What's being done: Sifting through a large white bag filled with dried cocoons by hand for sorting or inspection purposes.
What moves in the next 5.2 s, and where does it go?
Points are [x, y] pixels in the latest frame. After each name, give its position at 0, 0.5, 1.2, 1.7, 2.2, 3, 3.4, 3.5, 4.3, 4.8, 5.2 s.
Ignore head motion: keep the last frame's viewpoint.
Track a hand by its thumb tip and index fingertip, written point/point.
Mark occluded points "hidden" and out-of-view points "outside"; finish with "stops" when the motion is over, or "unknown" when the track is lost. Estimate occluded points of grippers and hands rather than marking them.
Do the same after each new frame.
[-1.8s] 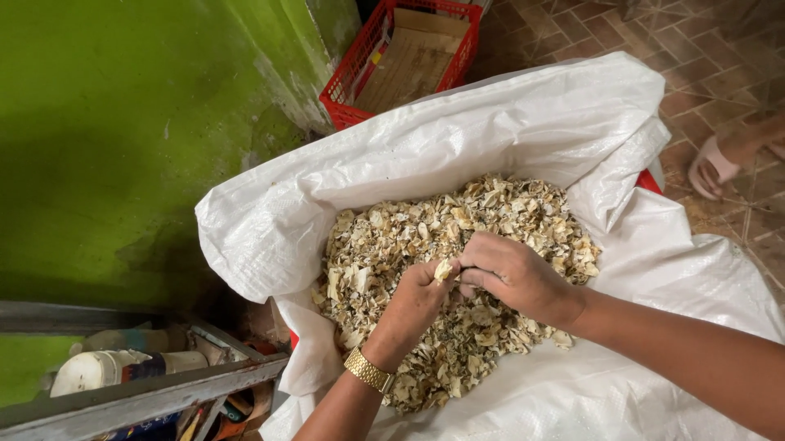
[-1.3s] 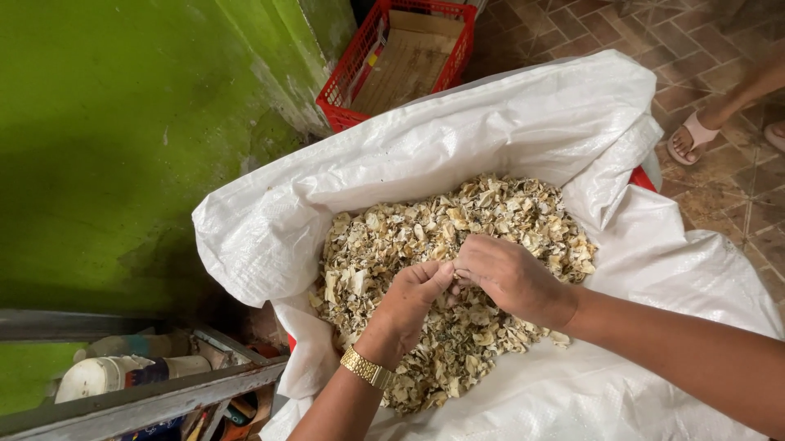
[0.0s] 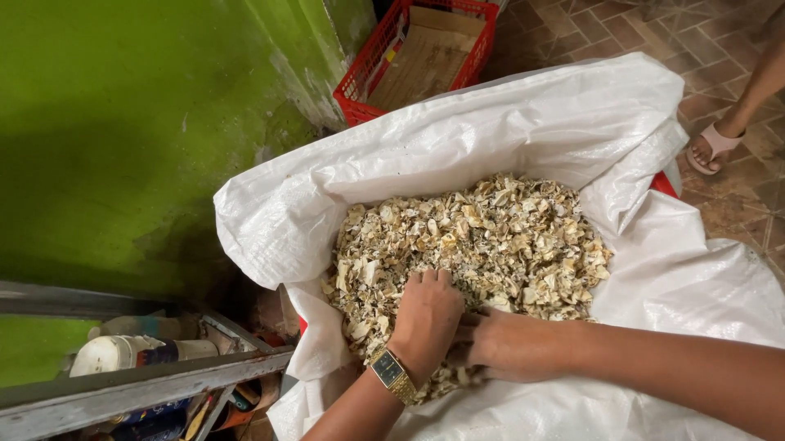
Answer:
left hand: [456, 317]/[445, 310] [439, 311]/[436, 335] [441, 299]/[445, 286] [436, 279]/[432, 247] [445, 247]/[443, 259] [406, 235]/[413, 276] [432, 246]/[427, 279] [438, 257]/[432, 290] [434, 237]/[444, 237] [440, 240]/[442, 238] [444, 245]/[443, 237]
right hand: [463, 365]/[443, 363] [499, 331]/[529, 319] [452, 294]/[462, 283] [478, 265]/[501, 268] [487, 238]/[467, 224] [461, 381]/[426, 385] [486, 356]/[459, 353] [490, 310]/[486, 312] [495, 337]/[474, 337] [504, 259]/[482, 260] [482, 254]/[476, 261]

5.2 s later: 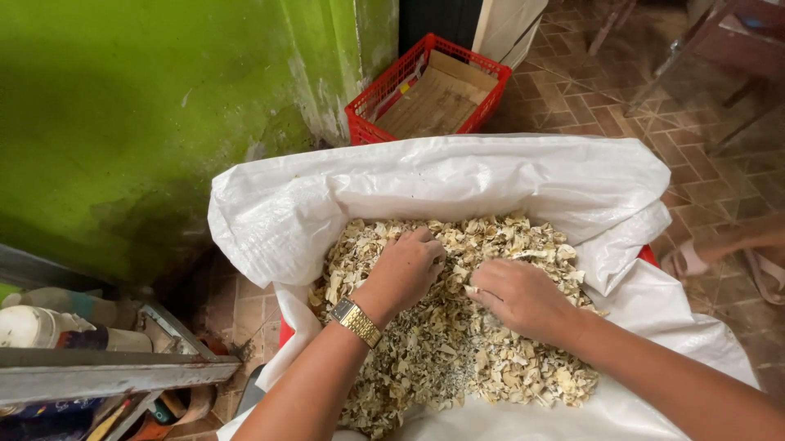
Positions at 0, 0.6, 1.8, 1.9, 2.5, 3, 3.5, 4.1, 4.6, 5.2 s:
pile of dried cocoons: [451, 306] [451, 308] [436, 309] [440, 307] [446, 310] [441, 304] [442, 310] [448, 313] [455, 301] [451, 302]
left hand: [438, 272]/[437, 264] [440, 272]/[440, 264] [424, 279]/[421, 276] [424, 278]/[423, 274] [413, 277]/[422, 252] [408, 257]/[416, 255] [403, 246]/[400, 229] [411, 259]/[398, 272] [420, 255]/[403, 253] [416, 261]/[396, 254]
right hand: [478, 287]/[469, 293] [484, 289]/[461, 294] [424, 314]/[443, 327] [415, 367]/[424, 374] [452, 341]/[437, 314] [454, 278]/[422, 269] [441, 243]/[440, 224] [456, 293]/[441, 307] [415, 371]/[397, 375] [432, 373]/[419, 335]

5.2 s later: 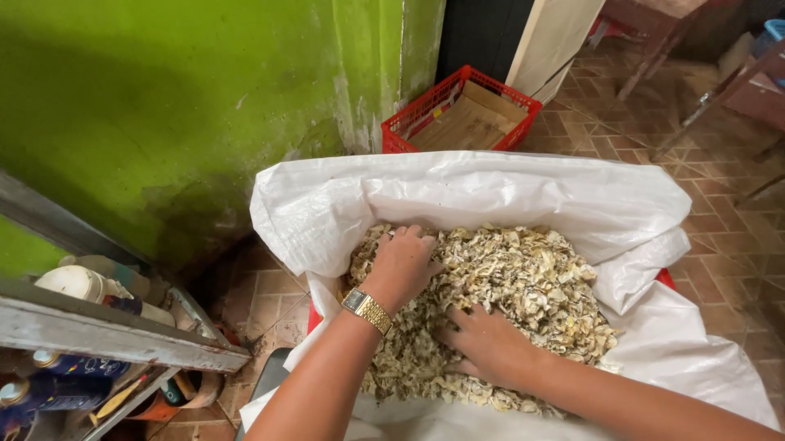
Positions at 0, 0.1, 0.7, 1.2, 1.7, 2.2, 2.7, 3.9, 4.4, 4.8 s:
pile of dried cocoons: [473, 309] [475, 311] [474, 315] [473, 314] [474, 313] [473, 314] [479, 315] [487, 314] [489, 313] [487, 319]
left hand: [443, 266]/[425, 258] [444, 269]/[428, 258] [477, 235]/[473, 243] [491, 223]/[482, 253] [459, 276]/[454, 265] [464, 267]/[463, 262] [455, 252]/[449, 242] [440, 258]/[440, 265] [446, 258]/[443, 252] [447, 256]/[441, 258]
right hand: [449, 375]/[439, 337] [453, 357]/[439, 345] [464, 305]/[455, 290] [490, 275]/[469, 259] [498, 269]/[472, 254] [490, 264]/[470, 261] [489, 270]/[485, 287] [476, 337]/[499, 318] [436, 374]/[446, 347] [459, 349]/[428, 325]

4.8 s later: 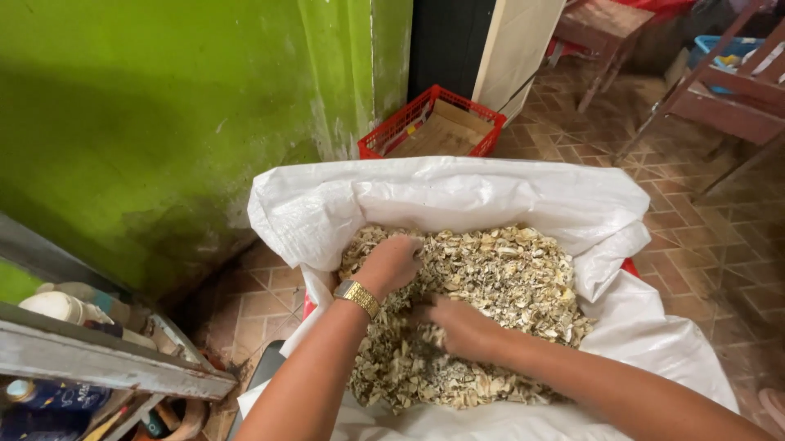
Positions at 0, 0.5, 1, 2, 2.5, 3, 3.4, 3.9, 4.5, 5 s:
left hand: [420, 257]/[416, 260] [425, 265]/[417, 276] [450, 268]/[447, 256] [411, 254]/[388, 265] [423, 277]/[408, 245] [438, 268]/[417, 251] [419, 267]/[410, 250] [432, 262]/[423, 231] [432, 264]/[435, 257] [413, 265]/[418, 254]
right hand: [436, 341]/[405, 321] [443, 268]/[446, 281] [443, 260]/[441, 246] [473, 295]/[491, 284] [448, 258]/[469, 264] [448, 278]/[470, 239] [447, 258]/[469, 248] [455, 280]/[479, 260] [483, 292]/[458, 261] [468, 267]/[453, 267]

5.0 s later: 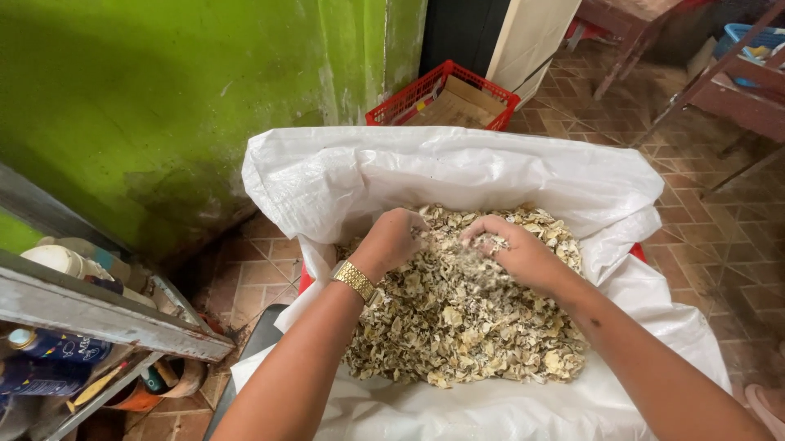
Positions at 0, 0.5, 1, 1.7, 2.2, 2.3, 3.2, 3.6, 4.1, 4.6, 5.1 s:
left hand: [421, 243]/[427, 232] [414, 220]/[417, 214] [410, 222]/[417, 219] [458, 267]/[464, 254] [421, 261]/[419, 258] [420, 248]/[419, 252] [417, 218]/[411, 228] [429, 247]/[422, 232] [446, 251]/[445, 241] [460, 247]/[465, 231] [454, 269]/[457, 256]
right hand: [479, 247]/[463, 246] [483, 257]/[468, 242] [495, 250]/[469, 239] [490, 264]/[480, 273] [488, 257]/[479, 261] [476, 264]/[457, 258] [467, 304]/[451, 296] [471, 282]/[453, 272] [461, 252]/[463, 263] [457, 268]/[466, 279] [447, 274]/[469, 250]

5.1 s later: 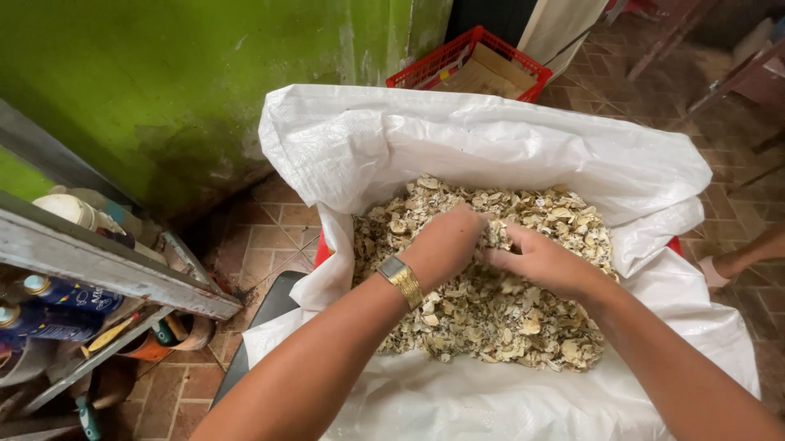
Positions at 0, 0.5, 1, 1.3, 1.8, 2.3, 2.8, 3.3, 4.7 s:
left hand: [473, 249]/[478, 236] [449, 238]/[453, 242] [444, 321]/[441, 311] [451, 292]/[438, 282] [451, 263]/[453, 249] [432, 234]/[444, 223] [425, 218]/[430, 213] [435, 216]/[439, 224] [448, 228]/[441, 220]
right hand: [469, 255]/[492, 231] [492, 336]/[497, 312] [454, 310]/[488, 318] [459, 269]/[479, 299] [497, 266]/[477, 240] [483, 263]/[469, 249] [493, 271]/[471, 258] [399, 366]/[368, 360] [438, 337]/[424, 318]

